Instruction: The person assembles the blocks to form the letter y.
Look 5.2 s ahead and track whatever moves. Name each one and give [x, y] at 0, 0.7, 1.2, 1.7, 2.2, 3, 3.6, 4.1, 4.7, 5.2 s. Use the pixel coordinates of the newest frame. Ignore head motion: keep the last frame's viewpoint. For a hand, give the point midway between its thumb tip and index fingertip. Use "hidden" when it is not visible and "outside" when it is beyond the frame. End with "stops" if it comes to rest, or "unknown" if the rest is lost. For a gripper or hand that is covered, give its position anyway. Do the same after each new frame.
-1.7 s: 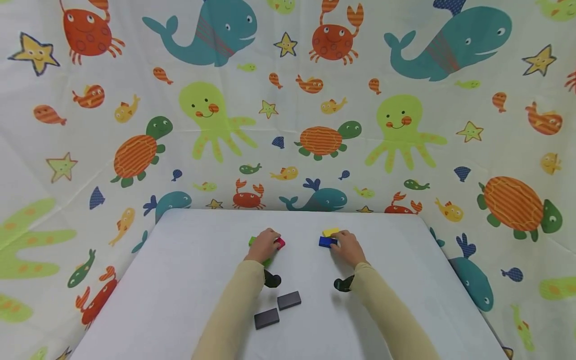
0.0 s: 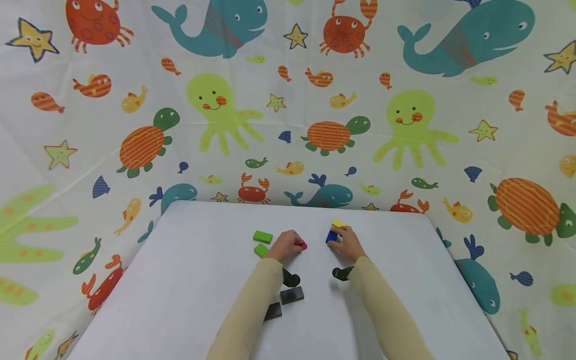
small red cube: [303, 245] [314, 246] stops

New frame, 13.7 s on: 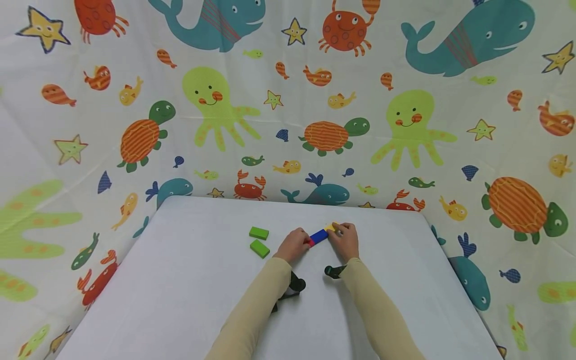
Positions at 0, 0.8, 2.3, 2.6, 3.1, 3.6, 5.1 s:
left hand: [305, 246] [305, 246] [288, 234] [263, 229] [258, 234] [259, 237] [264, 235]
right hand: [326, 228] [326, 228] [326, 228] [316, 236] [309, 239] stops

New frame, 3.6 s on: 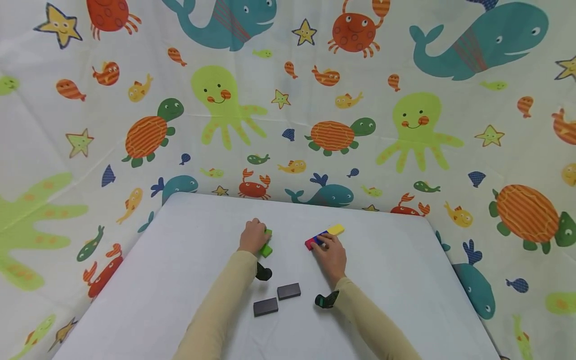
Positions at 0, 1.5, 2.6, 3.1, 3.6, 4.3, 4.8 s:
green rectangular block: [267, 233] [272, 231] [283, 231] [286, 232] [295, 232] [301, 232] [302, 233]
left hand: [262, 236] [267, 234] [278, 235] [281, 236] [291, 235] [297, 237] [298, 236]

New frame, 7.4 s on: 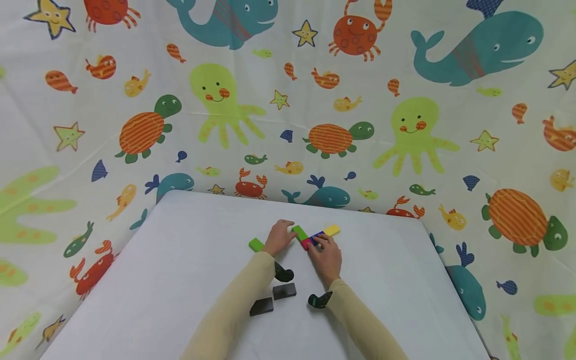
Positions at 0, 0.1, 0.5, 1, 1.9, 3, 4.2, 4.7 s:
green rectangular block: [257, 246] [257, 246] [261, 248] [261, 251] [269, 245] [279, 232] [282, 232] [282, 228]
left hand: [290, 230] [286, 231] [261, 248] [258, 253] [267, 247] [277, 234] stops

